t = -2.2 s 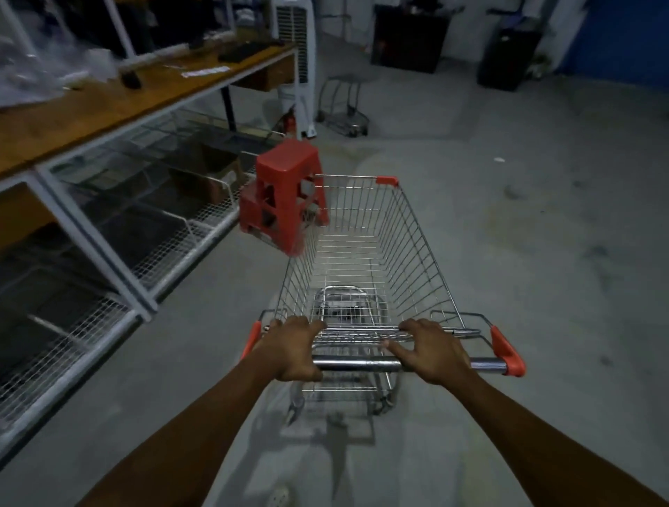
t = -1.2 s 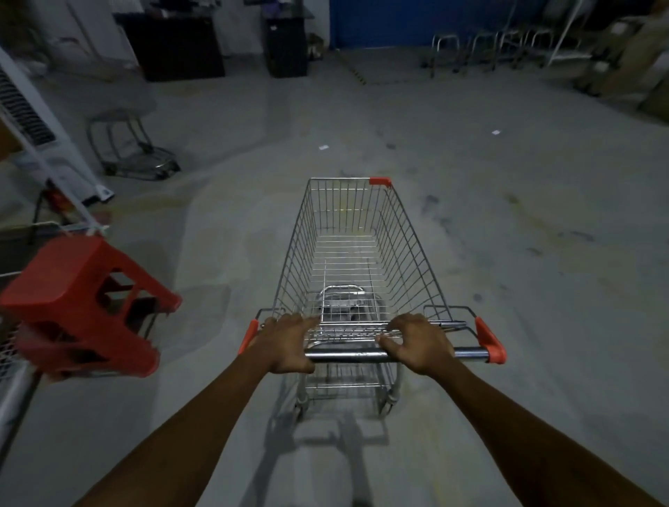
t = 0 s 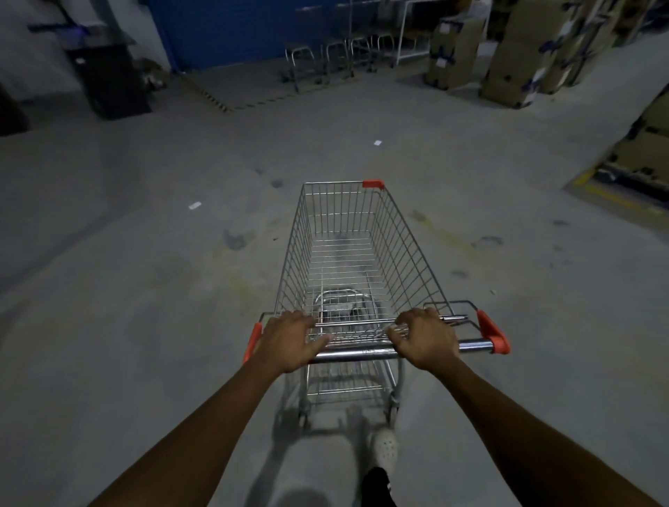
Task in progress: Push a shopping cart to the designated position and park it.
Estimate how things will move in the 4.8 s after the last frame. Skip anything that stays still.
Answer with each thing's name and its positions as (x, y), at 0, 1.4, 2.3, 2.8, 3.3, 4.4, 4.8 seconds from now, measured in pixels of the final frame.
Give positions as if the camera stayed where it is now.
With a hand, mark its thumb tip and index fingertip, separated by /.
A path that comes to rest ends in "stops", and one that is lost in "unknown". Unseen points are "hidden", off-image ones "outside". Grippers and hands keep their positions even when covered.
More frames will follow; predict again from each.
wire shopping cart with one red front corner: (347, 284) (368, 120) (363, 76) (346, 62) (335, 52) (322, 34) (311, 30)
left hand: (333, 333)/(313, 327) (355, 136)/(347, 146) (356, 91)/(348, 96) (340, 74)/(333, 79) (330, 60)/(324, 68) (315, 40)/(312, 47) (305, 37)/(303, 40)
right hand: (386, 328)/(398, 321) (387, 139)/(391, 144) (377, 88)/(381, 93) (359, 71)/(361, 73) (348, 61)/(349, 62) (332, 42)/(333, 43) (322, 38)/(323, 38)

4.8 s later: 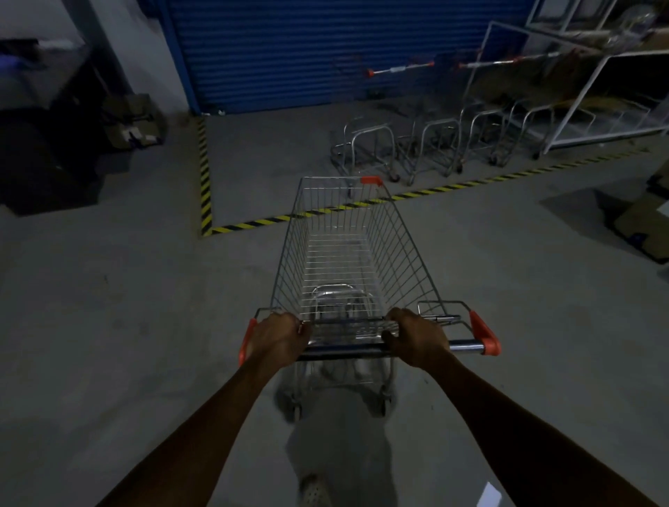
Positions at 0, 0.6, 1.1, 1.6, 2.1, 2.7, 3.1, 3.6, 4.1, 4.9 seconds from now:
wire shopping cart with one red front corner: (342, 282) (342, 186) (344, 137) (330, 108) (320, 83) (323, 70) (319, 65) (311, 61) (308, 61) (320, 63)
left hand: (306, 323)/(291, 342) (311, 209)/(303, 222) (319, 155)/(310, 170) (315, 120)/(308, 134) (307, 98)/(303, 105) (309, 83)/(304, 92) (307, 79)/(302, 87) (312, 76)/(303, 79) (307, 67)/(299, 74) (289, 47)/(285, 56)
right hand: (382, 336)/(388, 322) (366, 216)/(372, 214) (362, 161)/(369, 163) (349, 126)/(355, 130) (334, 96)/(342, 105) (332, 76)/(337, 88) (329, 77)/(334, 85) (322, 68)/(326, 74) (321, 71)/(324, 77) (315, 74)/(313, 73)

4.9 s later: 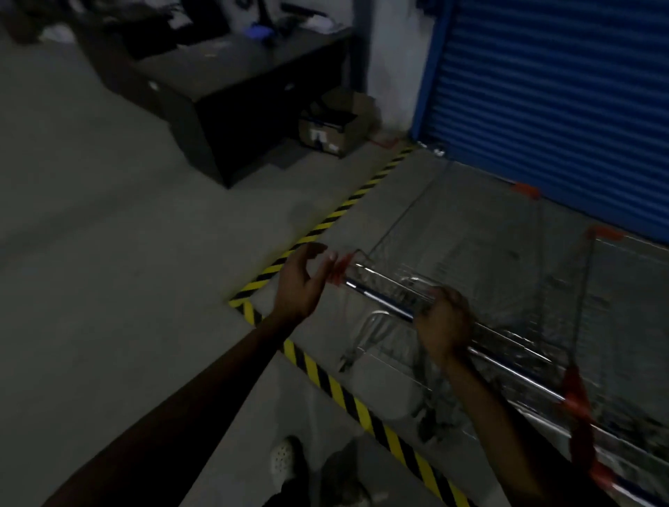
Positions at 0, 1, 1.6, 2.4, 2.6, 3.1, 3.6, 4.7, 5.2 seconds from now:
left hand: (330, 250)/(327, 254) outside outside outside outside outside outside outside outside
right hand: (421, 310)/(425, 299) outside outside outside outside outside outside outside outside

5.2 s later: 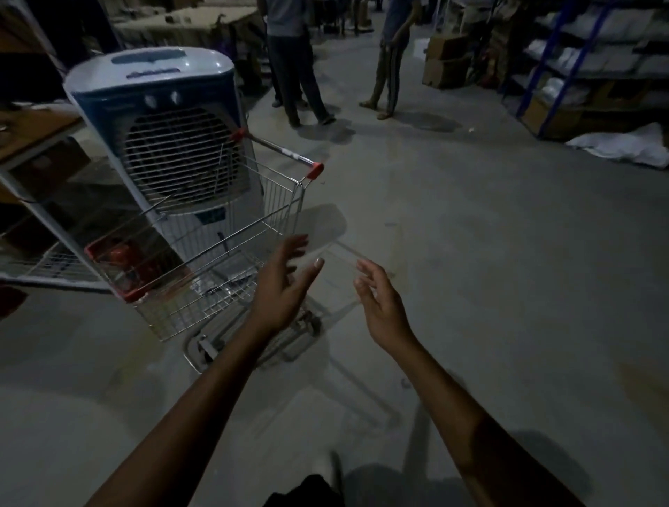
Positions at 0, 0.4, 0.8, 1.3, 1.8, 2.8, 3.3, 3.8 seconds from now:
wire shopping cart with two red front corners and white handle label: (225, 261) (225, 261) (225, 261) (206, 265) (210, 270) (201, 327) (154, 383) (106, 468)
left hand: (317, 257)/(309, 234) (317, 162)/(307, 150) (313, 164)/(303, 163) (318, 156)/(307, 160) (320, 166)/(308, 187) (299, 247)/(304, 258) (253, 264)/(260, 285) (213, 325)/(236, 334)
right hand: (356, 278)/(356, 260) (346, 216)/(345, 209) (324, 161)/(318, 158) (316, 149)/(303, 153) (303, 164)/(282, 151) (292, 197)/(282, 206) (235, 226)/(221, 234) (178, 265)/(162, 278)

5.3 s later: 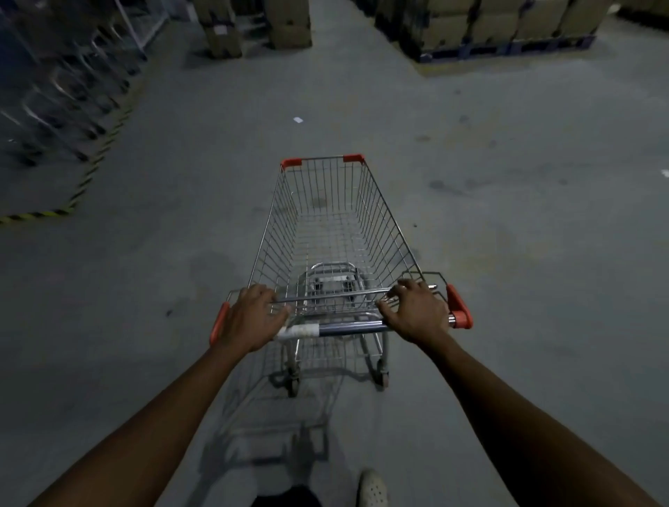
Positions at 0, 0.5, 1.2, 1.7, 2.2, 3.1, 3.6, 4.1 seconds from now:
wire shopping cart with two red front corners and white handle label: (332, 261) (281, 171) (235, 91) (223, 56) (188, 36) (137, 12) (101, 7) (45, 10)
left hand: (288, 308)/(276, 306) (264, 220)/(253, 227) (232, 139)/(226, 156) (212, 110)/(208, 119) (184, 80)/(183, 91) (141, 51)/(138, 59) (112, 44)/(106, 50) (61, 45)/(57, 55)
right hand: (377, 301)/(392, 296) (328, 206)/(344, 215) (280, 127)/(293, 138) (257, 96)/(267, 105) (224, 68)/(231, 74) (173, 42)/(179, 47) (138, 35)/(142, 38) (88, 36)/(90, 39)

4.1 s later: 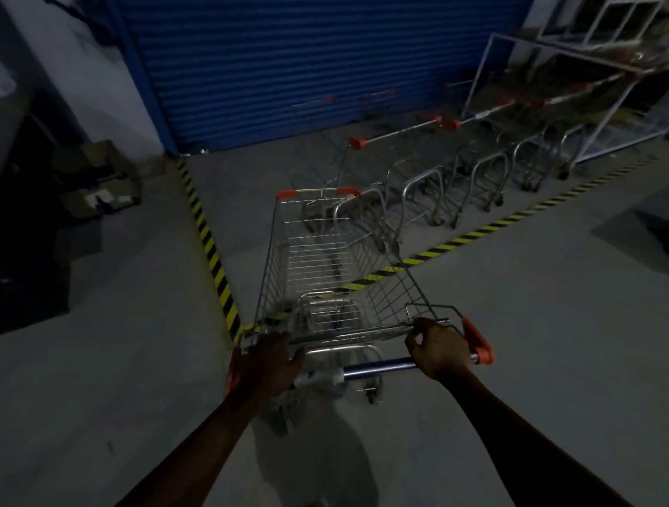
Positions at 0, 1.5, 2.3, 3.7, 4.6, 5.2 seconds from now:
wire shopping cart with two red front corners and white handle label: (329, 298) (302, 134) (273, 113) (408, 99) hidden hidden
left hand: (306, 344)/(292, 336) (269, 180)/(266, 190) (255, 157)/(252, 168) (516, 88)/(517, 86) (560, 150)/(545, 164) outside
right hand: (409, 333)/(412, 330) (328, 169)/(332, 173) (314, 150)/(318, 155) (483, 200)/(482, 201) (633, 90)/(634, 89) (659, 146)/(662, 150)

